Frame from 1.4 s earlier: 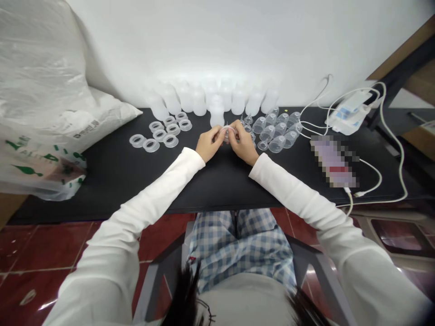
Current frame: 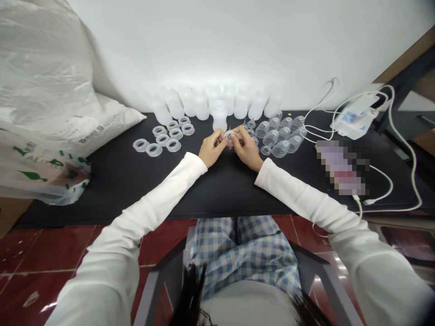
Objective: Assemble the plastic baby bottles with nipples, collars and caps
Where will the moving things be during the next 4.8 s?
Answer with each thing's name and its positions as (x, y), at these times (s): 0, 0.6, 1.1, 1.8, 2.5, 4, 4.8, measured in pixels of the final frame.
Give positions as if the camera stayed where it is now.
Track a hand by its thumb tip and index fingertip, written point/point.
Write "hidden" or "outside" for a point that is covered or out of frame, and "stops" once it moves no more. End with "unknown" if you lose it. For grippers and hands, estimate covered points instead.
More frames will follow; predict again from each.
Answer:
clear silicone nipple: (230, 140) (229, 138) (229, 137) (230, 139) (230, 139) (237, 139) (239, 136)
left hand: (233, 136)/(221, 144) (230, 137)/(220, 142) (230, 137)/(220, 143) (228, 137)/(222, 144) (231, 137)/(220, 144) (170, 113)/(142, 94) (226, 126)/(216, 113)
right hand: (230, 134)/(230, 137) (227, 137)/(226, 135) (228, 134)/(226, 135) (227, 134)/(230, 138) (227, 134)/(230, 135) (235, 130)/(241, 138) (238, 129)/(241, 135)

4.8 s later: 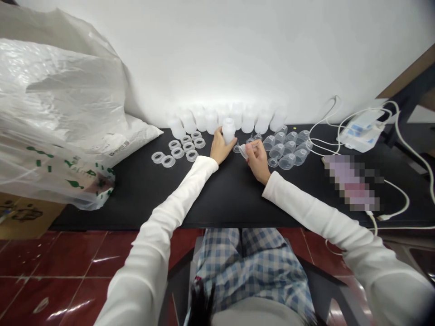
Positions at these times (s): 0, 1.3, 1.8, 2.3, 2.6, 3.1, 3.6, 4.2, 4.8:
frosted plastic baby bottle: (228, 131) (228, 153) (230, 155) (231, 158) (230, 154) (229, 154) (230, 154) (228, 148) (229, 150)
translucent collar ring: (245, 151) (240, 151) (242, 151) (244, 156) (242, 150) (242, 152) (242, 151) (238, 142) (239, 145)
clear silicone nipple: (247, 150) (245, 151) (247, 150) (248, 150) (248, 150) (247, 152) (246, 146) stops
left hand: (234, 140)/(225, 128) (225, 159)/(231, 142) (227, 160)/(236, 143) (229, 163)/(236, 147) (229, 160)/(233, 145) (229, 160)/(233, 146) (230, 158)/(233, 144) (227, 154)/(228, 140) (228, 156)/(229, 141)
right hand: (246, 144)/(249, 149) (236, 153)/(240, 149) (241, 152)/(243, 149) (242, 149)/(247, 157) (239, 155)/(239, 143) (237, 156)/(241, 149) (238, 152)/(244, 150) (262, 140)/(264, 138) (269, 143)/(269, 135)

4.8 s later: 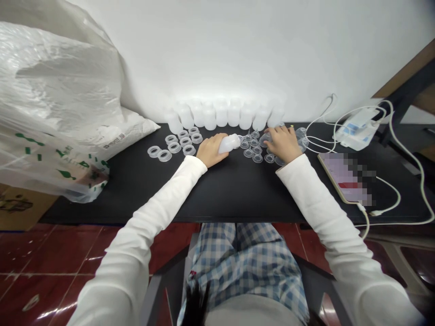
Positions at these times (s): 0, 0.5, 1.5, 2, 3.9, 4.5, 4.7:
clear silicone nipple: (243, 139) (242, 142) (242, 145) (241, 146) (246, 147) stops
clear dome bottle cap: (266, 139) (252, 135) (243, 145) (243, 146) (247, 147) stops
left hand: (225, 151)/(226, 137) (224, 149)/(226, 137) (225, 151)/(227, 138) (224, 152)/(228, 139) (225, 153)/(235, 138) stops
right hand: (266, 139)/(267, 132) (256, 140)/(254, 129) (246, 149)/(241, 149) (243, 151)/(236, 145) (324, 171)/(353, 167) unknown

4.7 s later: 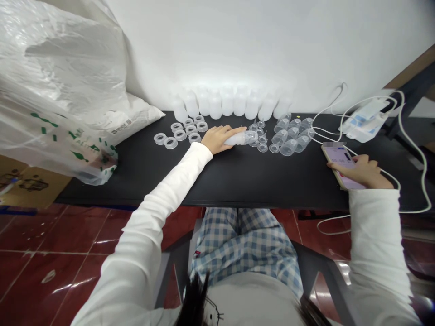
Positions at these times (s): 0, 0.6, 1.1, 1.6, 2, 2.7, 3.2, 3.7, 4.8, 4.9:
translucent collar ring: (245, 138) (247, 139) (243, 140) (246, 135) (246, 139) (245, 138) (247, 137) hidden (247, 135) (244, 126)
clear silicone nipple: (251, 137) (252, 139) hidden hidden hidden hidden hidden hidden hidden (249, 124)
clear dome bottle cap: (252, 137) (253, 139) (247, 140) (249, 139) (250, 139) (249, 138) hidden hidden (251, 133) (249, 124)
left hand: (229, 143)/(241, 128) (230, 143)/(241, 129) (233, 147)/(237, 133) (236, 141)/(236, 128) (235, 150)/(238, 135) (236, 147)/(239, 133) (239, 142)/(237, 130) (233, 150)/(237, 135) (239, 142)/(241, 125) (234, 134)/(231, 116)
right hand: (322, 163)/(351, 158) (284, 140)/(283, 128) (235, 147)/(239, 138) (242, 119)/(245, 133) (238, 140)/(242, 138) (239, 141)/(240, 135) (248, 125)/(246, 134) (240, 134)/(240, 136) (249, 124)/(249, 129) (250, 125)/(249, 125)

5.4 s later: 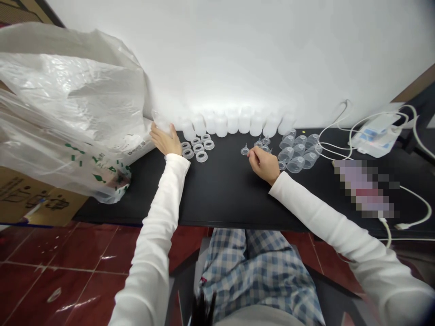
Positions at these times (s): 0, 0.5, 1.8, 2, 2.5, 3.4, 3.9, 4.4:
frosted plastic baby bottle: (165, 126) (172, 129) (175, 136) stops
translucent collar ring: (160, 119) (167, 122) (170, 128) stops
clear silicone nipple: (156, 115) (165, 118) (167, 122) stops
clear dome bottle cap: (156, 114) (165, 117) (167, 120) stops
translucent collar ring: (209, 145) (209, 145) (232, 149) (233, 147) (231, 147) (242, 154) stops
left hand: (170, 127)/(154, 124) (179, 134)/(165, 129) (234, 152)/(233, 144) (233, 141)/(232, 145) (227, 137)/(231, 145) (241, 147)/(245, 148) (244, 154)/(240, 150) (244, 155)/(238, 154)
right hand: (249, 152)/(248, 157) (244, 157)/(242, 158) (244, 157)/(242, 151) (241, 158)/(242, 152) (244, 154)/(243, 154) (245, 151)/(246, 151) (243, 152)/(242, 149) (243, 155)/(242, 156)

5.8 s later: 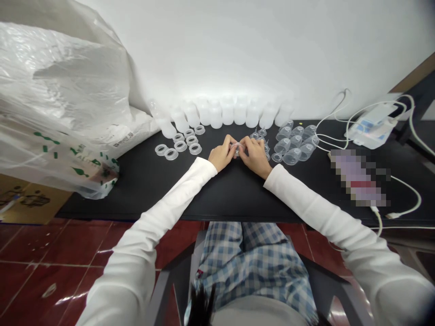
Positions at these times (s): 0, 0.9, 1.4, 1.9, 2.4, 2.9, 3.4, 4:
left hand: (237, 146)/(236, 145) (236, 150)/(238, 146) (240, 146)/(234, 145) (237, 150)/(229, 154) stops

